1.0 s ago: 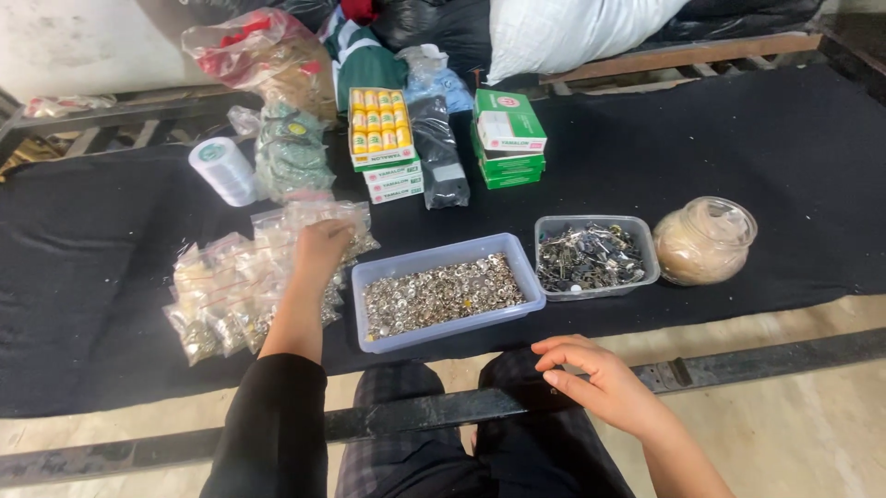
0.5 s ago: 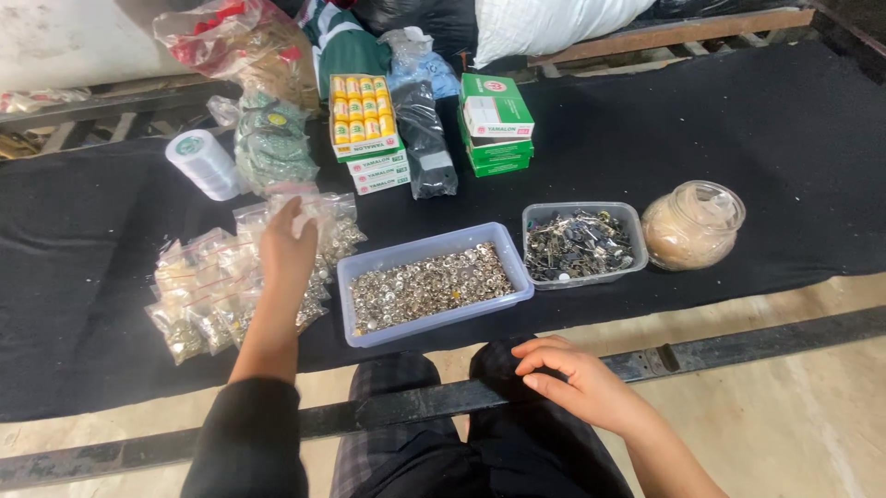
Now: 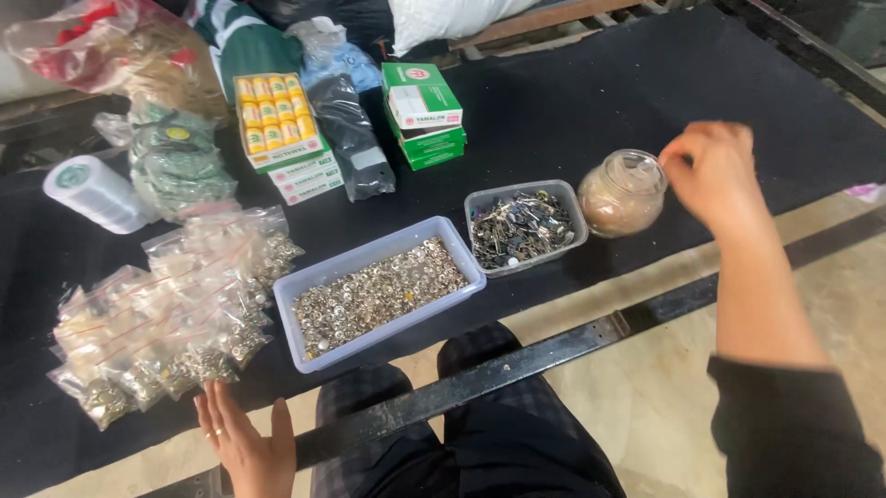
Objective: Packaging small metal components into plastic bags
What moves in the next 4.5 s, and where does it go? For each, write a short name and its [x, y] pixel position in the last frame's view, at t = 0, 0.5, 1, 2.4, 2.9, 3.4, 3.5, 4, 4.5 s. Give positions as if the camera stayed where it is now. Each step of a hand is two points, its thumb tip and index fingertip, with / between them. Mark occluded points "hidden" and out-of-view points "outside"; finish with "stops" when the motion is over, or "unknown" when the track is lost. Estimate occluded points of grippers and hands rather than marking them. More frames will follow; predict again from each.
small clear zip bag: hidden [626, 170] [452, 310] [418, 383] [424, 395] [438, 451] [440, 462] [420, 477] [389, 446]
left hand: [280, 405]/[218, 385] [285, 405]/[228, 382] [473, 375]/[410, 304] [416, 394]/[422, 392] [429, 407]/[433, 393] [456, 480]/[459, 444] [456, 489]/[460, 423] [446, 497]/[430, 484] [398, 457]/[413, 421]
right hand: [676, 157]/[662, 163] [645, 162]/[647, 166] [478, 307]/[488, 309] [440, 376]/[425, 353] [433, 414]/[423, 411] outside/[467, 478] outside/[439, 479] outside/[456, 491] [415, 406]/[405, 405]

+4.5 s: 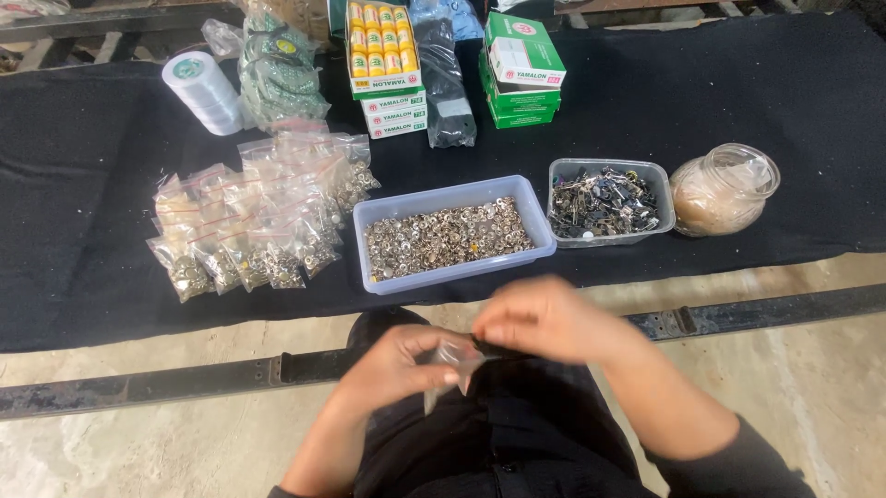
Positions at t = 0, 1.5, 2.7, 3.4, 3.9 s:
small clear zip bag: [450, 368] [419, 221] [417, 225] [412, 217] [409, 216]
pinch of small silver metal parts: hidden [460, 226] [434, 206] hidden hidden
left hand: [459, 378]/[474, 352] [434, 236]/[418, 205] [432, 238]/[419, 214] [429, 229]/[408, 204] [423, 224]/[408, 202]
right hand: [486, 335]/[475, 333] [461, 224]/[451, 210] [433, 215]/[424, 210] [462, 252]/[450, 236] [462, 247]/[444, 249]

